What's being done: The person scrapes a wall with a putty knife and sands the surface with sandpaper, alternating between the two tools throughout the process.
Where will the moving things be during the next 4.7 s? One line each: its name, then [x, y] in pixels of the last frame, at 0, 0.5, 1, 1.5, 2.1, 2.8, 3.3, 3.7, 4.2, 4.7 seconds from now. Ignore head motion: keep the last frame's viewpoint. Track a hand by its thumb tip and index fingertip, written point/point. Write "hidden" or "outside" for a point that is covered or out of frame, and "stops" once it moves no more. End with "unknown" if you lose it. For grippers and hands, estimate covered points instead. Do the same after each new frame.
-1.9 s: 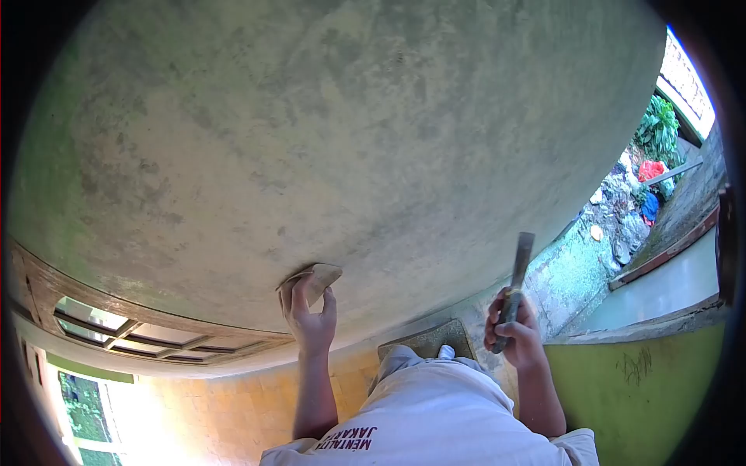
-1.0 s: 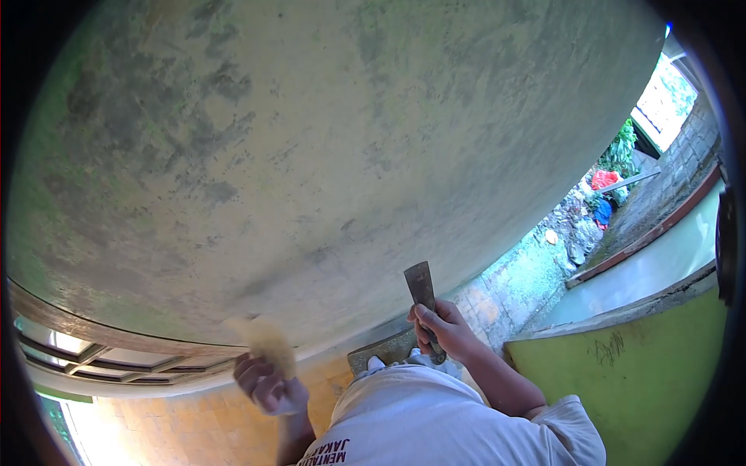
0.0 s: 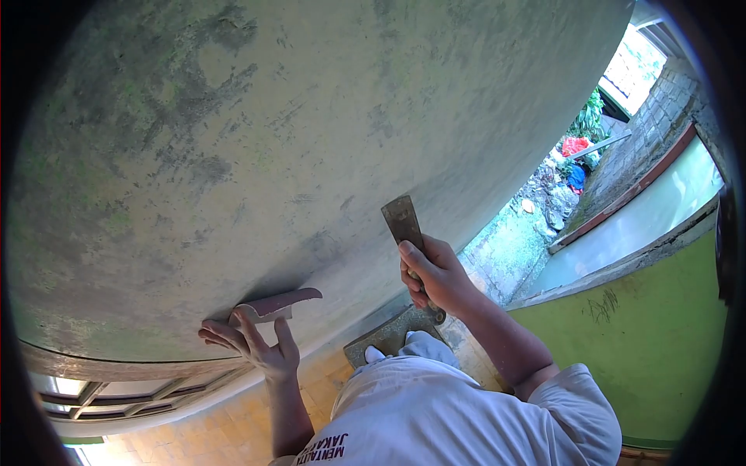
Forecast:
sheet of sandpaper: [266, 309] [268, 313] [269, 313] [268, 314] [271, 314] [271, 314] [272, 312] [272, 312] [272, 325] [273, 330]
putty knife: [414, 259] [423, 267] [418, 260] [421, 263] [418, 268] [411, 259] [422, 273] [418, 278] [365, 315] [337, 306]
left hand: [272, 320]/[235, 306] [272, 315]/[234, 306] [271, 317]/[236, 307] [270, 318]/[236, 307] [276, 314]/[235, 307] [274, 314]/[236, 307] [274, 313]/[236, 307] [271, 311]/[235, 308] [287, 314]/[224, 318] [285, 313]/[233, 325]
right hand: [406, 246]/[410, 270] [415, 248]/[418, 273] [409, 241]/[413, 267] [412, 247]/[417, 274] [410, 246]/[414, 273] [403, 242]/[407, 267] [412, 254]/[418, 281] [406, 256]/[414, 286] [350, 340]/[359, 316] [327, 341]/[325, 298]

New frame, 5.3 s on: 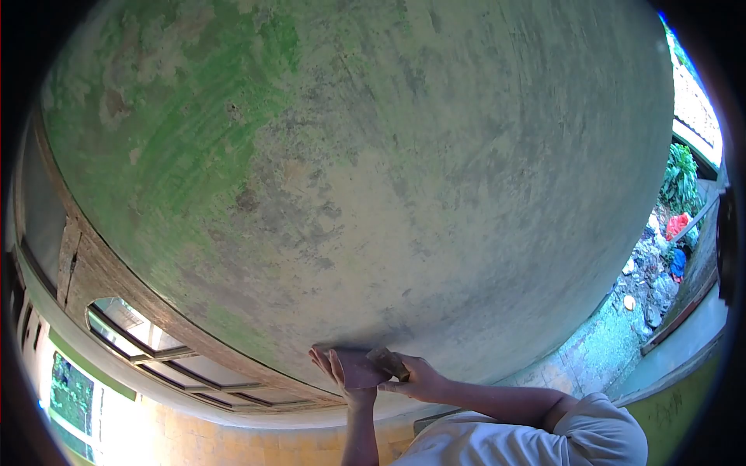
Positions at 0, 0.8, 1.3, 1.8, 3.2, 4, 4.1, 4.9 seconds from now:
sheet of sandpaper: [356, 367] [378, 384] [391, 384] [376, 386] [239, 342] [132, 200] stops
putty knife: [390, 365] [407, 387] [417, 389] [406, 399] [422, 270] outside outside [241, 35]
left hand: [377, 362]/[333, 349] [373, 403]/[366, 372] [381, 404]/[376, 366] [370, 407]/[375, 376] [257, 346]/[213, 311] [169, 195]/[126, 149] [167, 204]/[125, 154] [184, 203]/[111, 168]
right hand: [381, 384]/[382, 362] [404, 409]/[398, 394] [409, 408]/[404, 388] [404, 416]/[391, 379] [412, 277]/[395, 262] outside outside [224, 88]/[264, 56]

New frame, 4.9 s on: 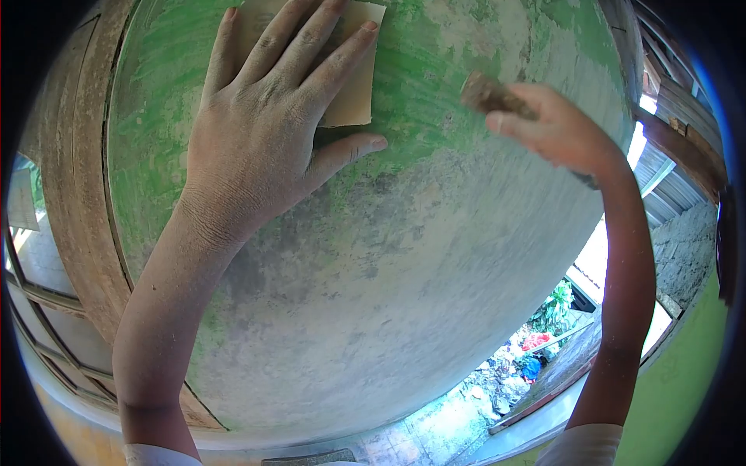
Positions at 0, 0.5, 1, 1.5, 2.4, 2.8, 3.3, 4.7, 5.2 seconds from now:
putty knife: [530, 122] [488, 326] [374, 417] [413, 387] [580, 258] [597, 114] [585, 105] [615, 124] [604, 117]
left hand: [374, 136]/[378, 14] [373, 133]/[373, 19] [357, 128]/[388, 31] unknown
right hand: [495, 124]/[496, 122] [497, 319]/[489, 293] [376, 440]/[364, 421] [437, 415]/[420, 386] [632, 241]/[622, 198] [651, 101]/[634, 110] [641, 101]/[631, 118] [664, 122]/[650, 140] [648, 109]/[636, 127]

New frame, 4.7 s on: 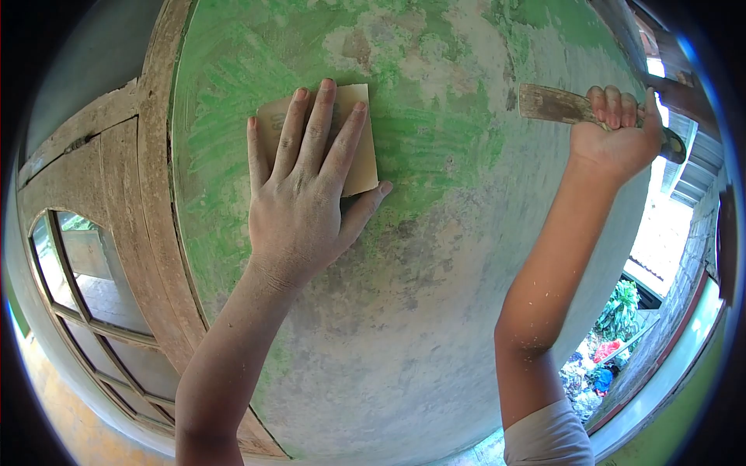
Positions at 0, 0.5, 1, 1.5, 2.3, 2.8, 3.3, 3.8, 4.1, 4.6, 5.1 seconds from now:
putty knife: [601, 115] [591, 111] [569, 103] [602, 114] [597, 106] [567, 96] [596, 106] [593, 102] [598, 95] [565, 95] [570, 94]
right hand: [646, 90]/[640, 116] [629, 84]/[625, 108] [602, 67]/[601, 104] [641, 93]/[631, 126] [632, 79]/[625, 110] [604, 58]/[600, 93] [634, 85]/[627, 112] [626, 74]/[622, 100] [629, 69]/[626, 97] [595, 60]/[593, 90] [601, 56]/[602, 93]

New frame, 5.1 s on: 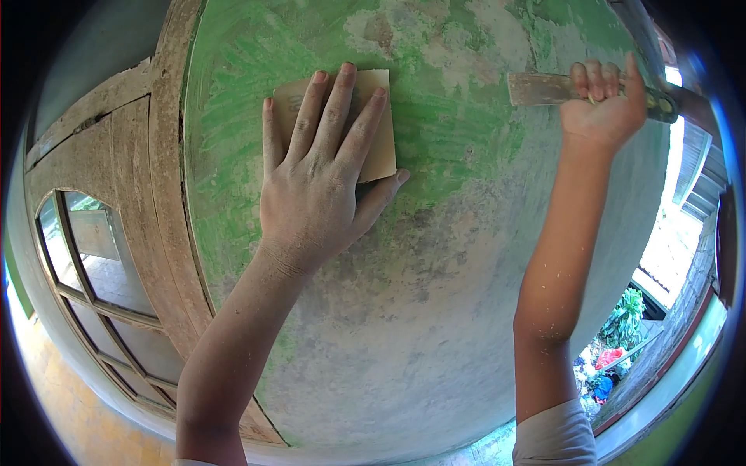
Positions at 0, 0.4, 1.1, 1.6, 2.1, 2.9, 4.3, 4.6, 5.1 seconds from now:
putty knife: [592, 92] [619, 102] [595, 87] [603, 94] [623, 103] [614, 93] [609, 87] [616, 83] [596, 89]
right hand: [623, 57]/[624, 94] [652, 69]/[644, 106] [618, 45]/[621, 82] [657, 76]/[647, 104] [659, 74]/[647, 100] [646, 61]/[642, 95] [641, 61]/[640, 93] [649, 57]/[649, 92] [622, 46]/[626, 80]

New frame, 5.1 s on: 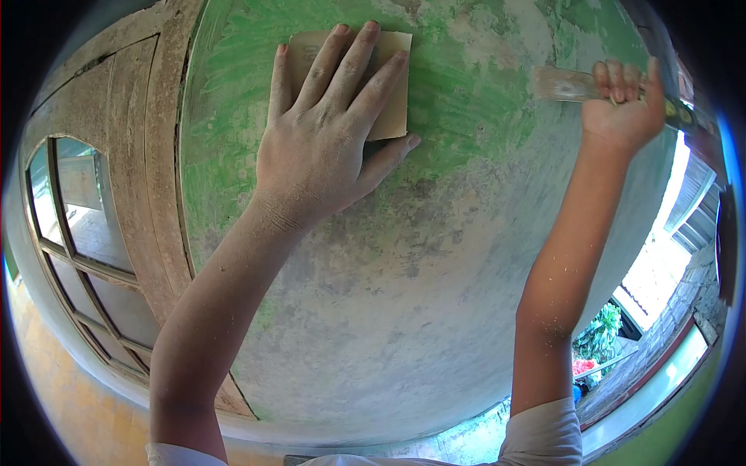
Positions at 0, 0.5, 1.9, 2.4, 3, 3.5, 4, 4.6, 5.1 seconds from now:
putty knife: [614, 93] [607, 90] [588, 85] [591, 81] [592, 83] [575, 74] [601, 87] [579, 86] [599, 99]
right hand: [645, 60]/[645, 91] [638, 58]/[633, 94] [641, 66]/[630, 100] [640, 53]/[628, 88] [640, 52]/[631, 90] [633, 47]/[623, 81] [651, 62]/[633, 94] [636, 64]/[623, 91] [634, 64]/[618, 89]

